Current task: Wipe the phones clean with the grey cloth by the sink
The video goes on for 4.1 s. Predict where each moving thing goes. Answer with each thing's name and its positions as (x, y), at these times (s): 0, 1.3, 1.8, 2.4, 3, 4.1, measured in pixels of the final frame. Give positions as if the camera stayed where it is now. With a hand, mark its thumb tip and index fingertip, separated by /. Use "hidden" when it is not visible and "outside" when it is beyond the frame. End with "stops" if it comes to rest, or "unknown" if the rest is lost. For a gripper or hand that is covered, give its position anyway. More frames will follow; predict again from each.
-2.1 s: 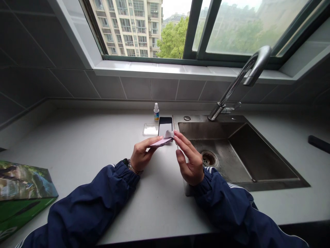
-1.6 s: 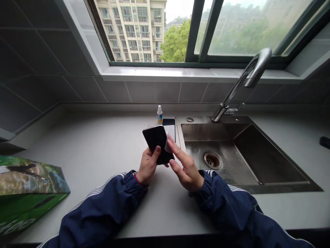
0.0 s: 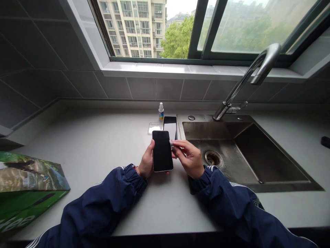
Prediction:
pink-edged smartphone: (162, 151) (166, 156) stops
small grey cloth: (172, 146) (177, 143) (177, 151) (187, 142) (177, 138) (167, 140)
left hand: (154, 139)/(173, 145) (160, 144)/(178, 155) (163, 146)/(180, 161) (160, 144)/(180, 153) (160, 143)/(178, 150) (161, 145)/(174, 143)
right hand: (176, 148)/(172, 144) (177, 145)/(181, 141) (176, 146)/(179, 145) (193, 133)/(189, 138) (178, 144)/(176, 138) (169, 158)/(165, 140)

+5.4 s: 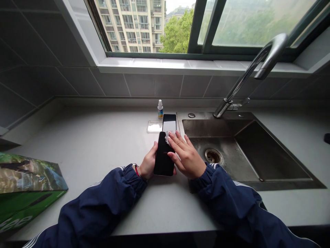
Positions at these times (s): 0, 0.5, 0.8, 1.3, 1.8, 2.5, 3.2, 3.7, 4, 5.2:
pink-edged smartphone: (165, 154) (159, 148) (161, 151) (160, 150) (161, 150) (161, 148) (161, 149) (162, 150) (162, 151) (165, 157)
small grey cloth: (169, 138) (156, 157) (167, 139) (165, 145) (162, 149) (155, 163) (161, 158) (160, 160) (168, 142) (171, 137)
right hand: (170, 154)/(167, 138) (161, 181)/(155, 164) (169, 158)/(165, 140) (168, 163)/(162, 150) (165, 168)/(159, 153) (162, 178)/(154, 164) (165, 169)/(159, 163) (163, 178)/(159, 169) (168, 156)/(164, 144) (171, 152)/(168, 136)

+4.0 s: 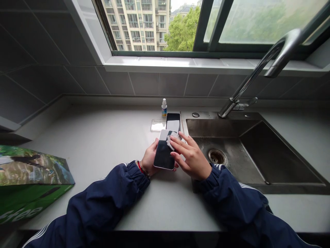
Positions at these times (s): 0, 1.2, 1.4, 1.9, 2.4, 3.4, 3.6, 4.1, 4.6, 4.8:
pink-edged smartphone: (166, 149) (169, 156) (169, 155) (169, 155) (168, 154) (168, 156) stops
small grey cloth: (172, 141) (175, 136) (165, 145) (164, 145) (162, 152) (170, 141) (170, 141) (170, 141) (169, 145) (174, 137)
right hand: (172, 155)/(168, 143) (175, 151)/(172, 135) (166, 169)/(161, 150) (166, 167)/(161, 149) (164, 171)/(159, 154) (169, 161)/(166, 145) (169, 162)/(166, 144) (169, 160)/(166, 142) (170, 162)/(166, 151) (172, 154)/(171, 136)

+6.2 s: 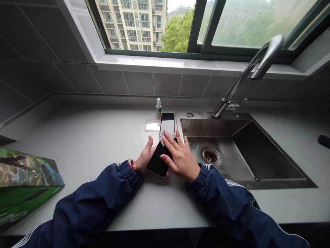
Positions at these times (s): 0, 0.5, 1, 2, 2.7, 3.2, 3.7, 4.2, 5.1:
pink-edged smartphone: (161, 155) (161, 154) (160, 148) stops
small grey cloth: (166, 137) (164, 138) (151, 162) (168, 139) (159, 149) (167, 152) (181, 146) (163, 145) (151, 161)
left hand: (152, 137)/(174, 140) (151, 136)/(173, 141) (147, 134)/(168, 141) (147, 134)/(171, 142) (147, 135)/(168, 139) (152, 136)/(171, 141) (154, 137)/(172, 144) (156, 141)/(171, 142) (155, 141)/(166, 142)
right hand: (162, 155)/(162, 137) (163, 157)/(160, 142) (153, 188)/(147, 171) (167, 150)/(164, 140) (159, 164)/(155, 154) (165, 156)/(169, 157) (182, 134)/(185, 140) (164, 155)/(162, 151) (155, 183)/(148, 168)

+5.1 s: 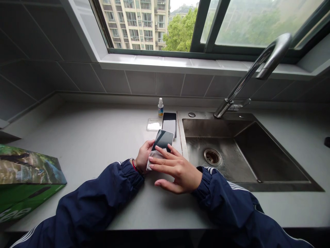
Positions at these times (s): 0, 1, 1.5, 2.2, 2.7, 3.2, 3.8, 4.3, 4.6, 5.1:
small grey cloth: (153, 161) (169, 133) (156, 160) (170, 132) (162, 142) (154, 161) (170, 134) (156, 149) (153, 164) (167, 136)
left hand: (157, 141)/(168, 142) (158, 140)/(176, 147) (149, 134)/(171, 140) (150, 134)/(175, 144) (148, 133)/(171, 137) (149, 133)/(172, 137) (150, 135)/(175, 140) (148, 134)/(169, 138) (147, 133)/(171, 138) (150, 136)/(174, 140)
right hand: (157, 183)/(150, 168) (168, 151)/(167, 134) (159, 178)/(153, 168) (172, 147)/(170, 132) (167, 157)/(161, 145) (162, 173)/(156, 168) (173, 146)/(170, 133) (160, 170)/(154, 155) (160, 177)/(157, 174) (169, 151)/(166, 137)

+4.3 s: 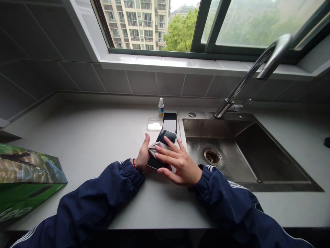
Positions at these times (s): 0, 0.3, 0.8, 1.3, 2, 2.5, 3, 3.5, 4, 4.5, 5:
pink-edged smartphone: (162, 150) (161, 147) (164, 153) (165, 153) (164, 154) (164, 152) (163, 154) (165, 155) (165, 160) stops
small grey cloth: (156, 149) (153, 164) (167, 137) (161, 145) (165, 138) (160, 147) (170, 138) (176, 139) (172, 139) (179, 141) (176, 140)
left hand: (149, 134)/(170, 138) (148, 133)/(171, 138) (151, 136)/(175, 140) (153, 137)/(173, 140) (153, 137)/(177, 144) (151, 136)/(173, 142) (154, 137)/(177, 146) (162, 144)/(177, 152) (165, 148)/(178, 161) (164, 146)/(178, 159) (165, 148)/(177, 162)
right hand: (160, 170)/(154, 155) (161, 177)/(157, 173) (169, 151)/(166, 137) (164, 162)/(156, 151) (169, 155)/(163, 144) (166, 160)/(159, 155) (178, 147)/(170, 139) (178, 142)/(176, 134) (177, 145)/(173, 134) (179, 141)/(180, 141) (177, 143)/(172, 137)

